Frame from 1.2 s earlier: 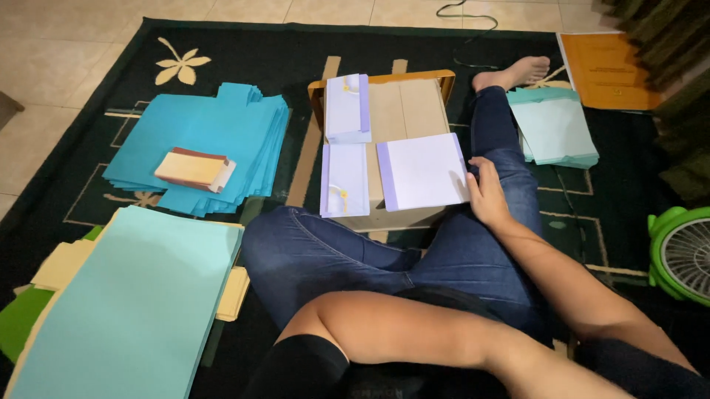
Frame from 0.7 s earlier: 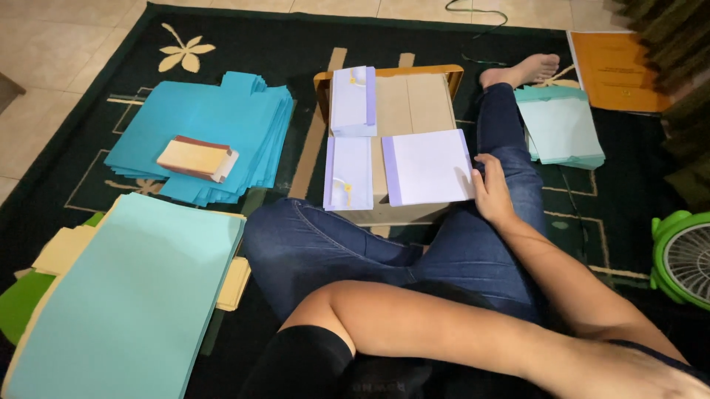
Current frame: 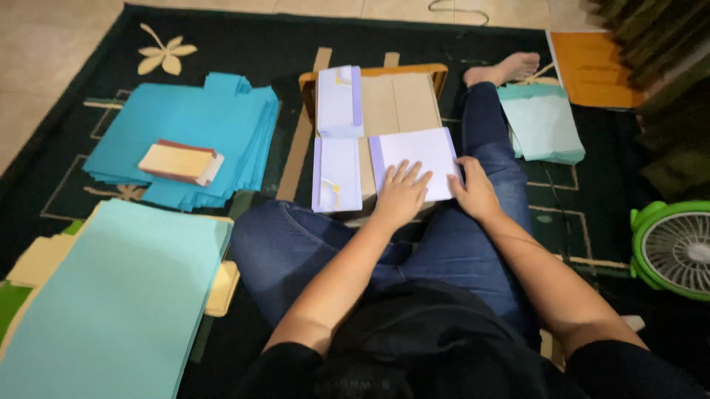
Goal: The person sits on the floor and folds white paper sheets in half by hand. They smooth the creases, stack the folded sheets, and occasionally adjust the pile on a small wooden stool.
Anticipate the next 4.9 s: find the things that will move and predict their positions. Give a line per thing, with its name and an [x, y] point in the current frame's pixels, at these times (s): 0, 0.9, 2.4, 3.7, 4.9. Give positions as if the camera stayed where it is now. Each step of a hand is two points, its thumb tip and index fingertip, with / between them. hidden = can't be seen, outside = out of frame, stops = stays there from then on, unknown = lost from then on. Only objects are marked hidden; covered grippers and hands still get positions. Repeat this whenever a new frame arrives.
white sheet with purple edges: [415, 164] [417, 166] [396, 168] stops
left hand: [426, 192]/[430, 177] [431, 207]/[422, 174] [391, 179]/[377, 140] [404, 183]/[399, 164] [418, 192]/[405, 171]
right hand: [450, 178]/[455, 163] [460, 181]/[463, 166] [418, 195]/[411, 179] [417, 172]/[407, 153] [425, 184]/[416, 170]

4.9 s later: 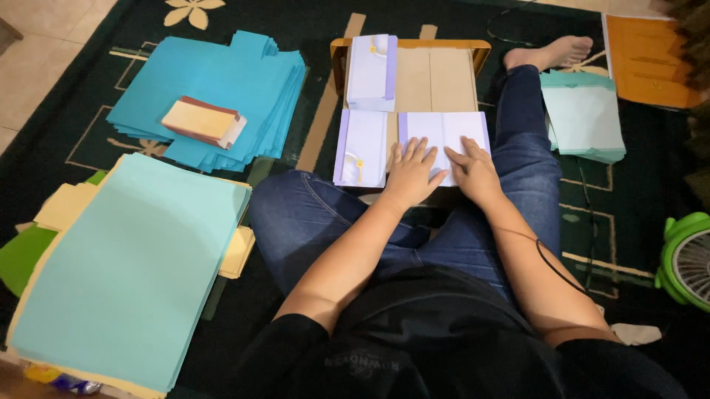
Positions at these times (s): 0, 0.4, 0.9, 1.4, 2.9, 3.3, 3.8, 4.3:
white sheet with purple edges: [422, 145] [421, 143] [420, 144] [373, 134] [366, 147] stops
white sheet with purple edges: hidden hidden [458, 140] [458, 140] [450, 142] [448, 137] [433, 142] [423, 147]
left hand: [446, 172]/[435, 149] [451, 184]/[436, 148] [442, 178]/[440, 157] [367, 169]/[384, 158] [459, 133]/[452, 136] [439, 149]/[439, 143] [429, 153]/[421, 121] [422, 156]/[429, 137]
right hand: [453, 164]/[445, 149] [459, 164]/[449, 157] [460, 164]/[450, 156] [474, 154]/[467, 148] [477, 142]/[459, 141] [461, 161]/[463, 142] [448, 171]/[445, 151] [441, 138]/[436, 119]

